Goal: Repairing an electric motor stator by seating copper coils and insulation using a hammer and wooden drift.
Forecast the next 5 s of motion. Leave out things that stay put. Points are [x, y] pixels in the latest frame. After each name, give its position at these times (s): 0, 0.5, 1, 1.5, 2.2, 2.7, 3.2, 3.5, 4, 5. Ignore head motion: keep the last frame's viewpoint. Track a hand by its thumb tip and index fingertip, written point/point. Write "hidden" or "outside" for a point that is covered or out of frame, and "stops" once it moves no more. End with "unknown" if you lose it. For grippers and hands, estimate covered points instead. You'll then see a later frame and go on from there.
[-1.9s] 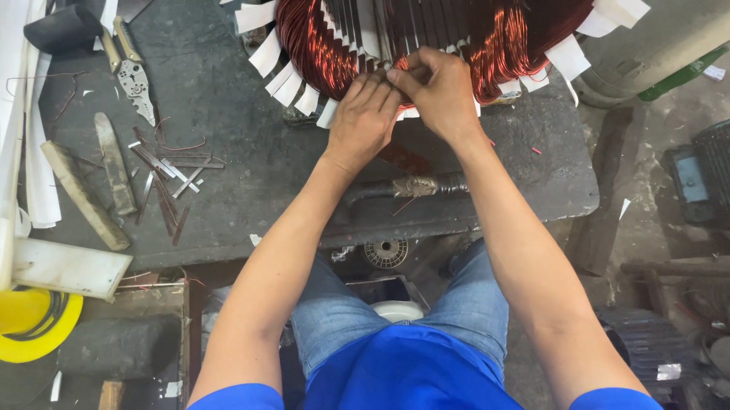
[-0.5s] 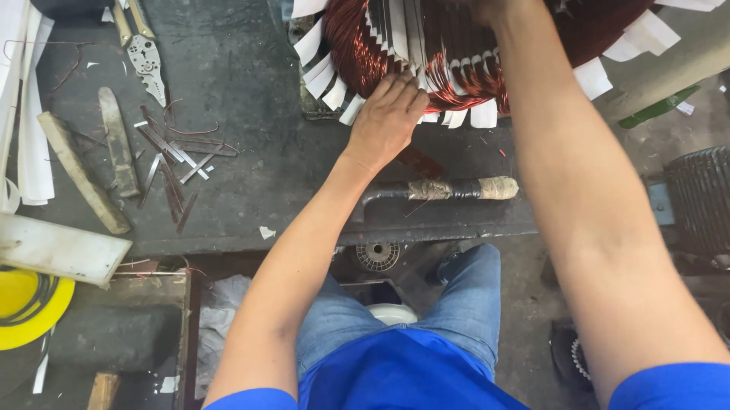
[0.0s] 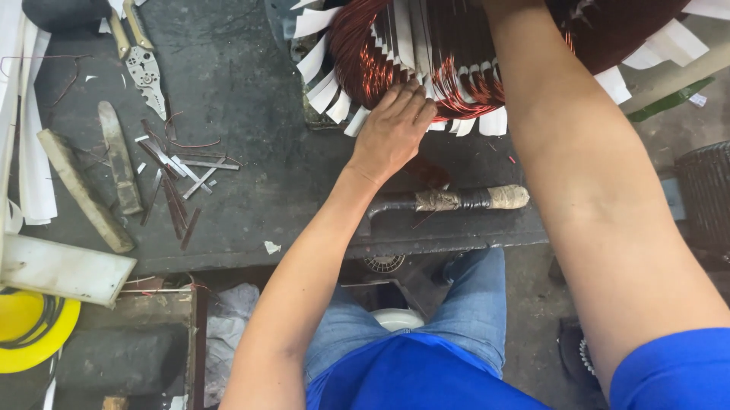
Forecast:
copper wire coil bundle: [440, 105] [440, 102] [435, 102] [441, 103] [430, 99] [427, 96] [432, 94] [431, 97] [434, 96] [437, 98]
left hand: [422, 113]/[428, 107] [417, 110]/[426, 102] [422, 106]/[424, 103] [424, 107]/[426, 104] [428, 103]/[425, 99] [407, 118]/[421, 103] [404, 112]/[425, 80] [408, 108]/[429, 86] [411, 115]/[428, 85] [415, 100]/[429, 89]

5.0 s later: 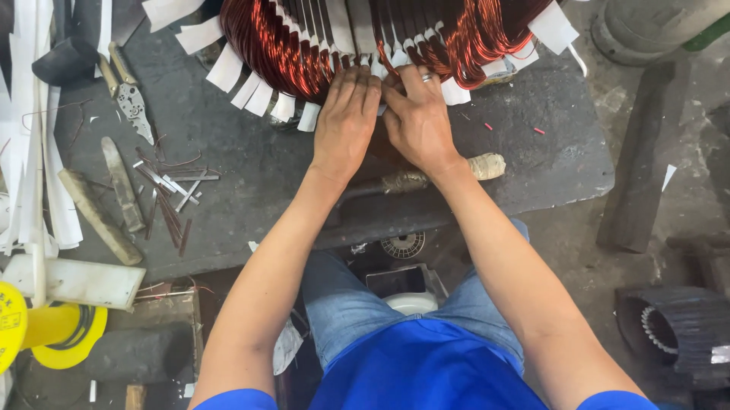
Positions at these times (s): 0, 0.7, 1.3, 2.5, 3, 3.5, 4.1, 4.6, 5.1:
right hand: [398, 101]/[383, 93] [398, 102]/[380, 89] [397, 104]/[383, 89] [407, 111]/[381, 91] [408, 111]/[383, 99] [408, 112]/[387, 104] [408, 110]/[388, 105] [406, 111]/[387, 106] [384, 76]/[381, 63]

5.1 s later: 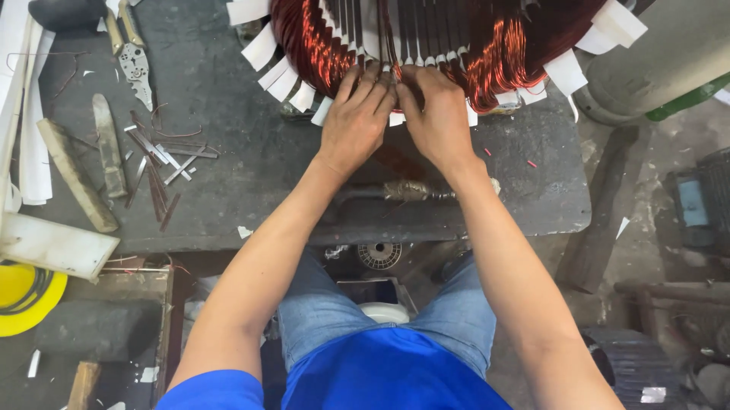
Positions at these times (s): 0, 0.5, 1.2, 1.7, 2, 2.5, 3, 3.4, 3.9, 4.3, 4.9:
left hand: [381, 98]/[392, 87] [369, 108]/[385, 93] [373, 116]/[387, 81] [375, 115]/[391, 84] [387, 107]/[392, 83] [381, 111]/[390, 81] [378, 97]/[388, 80] [383, 96]/[390, 82] stops
right hand: [405, 86]/[403, 72] [396, 85]/[393, 75] [391, 96]/[388, 87] [398, 102]/[387, 98] [413, 106]/[392, 93] [402, 103]/[393, 86] [401, 107]/[392, 84] [402, 106]/[394, 85] [394, 105]/[393, 87] stops

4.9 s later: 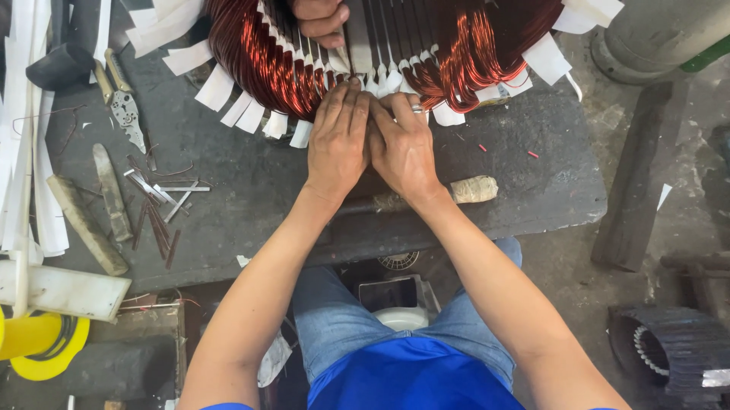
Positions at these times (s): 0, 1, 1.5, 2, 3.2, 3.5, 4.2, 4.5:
right hand: [372, 118]/[368, 100] [381, 118]/[368, 101] [380, 117]/[369, 100] [381, 117]/[369, 100] [376, 115]/[368, 93] [381, 115]/[368, 98] [387, 81]/[377, 52] [367, 53]/[381, 28]

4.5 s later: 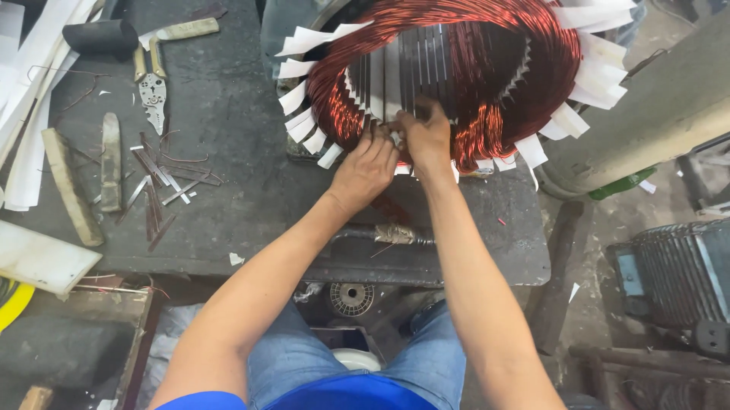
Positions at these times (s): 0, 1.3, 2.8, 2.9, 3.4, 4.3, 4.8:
right hand: [399, 112]/[411, 98] [382, 113]/[390, 110] [404, 170]/[401, 161] [406, 161]/[398, 151] [399, 164]/[393, 150] [402, 167]/[396, 147] [405, 168]/[396, 151]

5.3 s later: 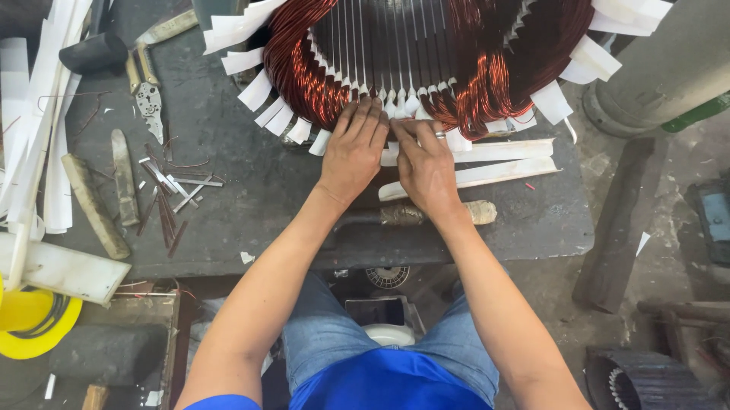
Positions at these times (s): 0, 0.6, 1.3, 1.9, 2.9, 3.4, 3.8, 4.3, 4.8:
copper wire coil bundle: [390, 125] [392, 126] [395, 125] [396, 123] [398, 125] [397, 123] [397, 124] [397, 125] [422, 127]
left hand: [378, 129]/[384, 114] [378, 129]/[385, 113] [378, 130]/[385, 118] [379, 129]/[384, 115] [383, 132]/[387, 119] [381, 134]/[385, 123] [383, 133]/[385, 126] [384, 132]/[386, 127] [404, 150]/[399, 127]
right hand: [406, 142]/[391, 124] [407, 143]/[392, 124] [407, 144]/[391, 128] [407, 143]/[390, 128] [406, 147]/[393, 129] [404, 150]/[392, 132] [404, 151]/[391, 133] [407, 147]/[393, 134] [461, 169]/[445, 155]

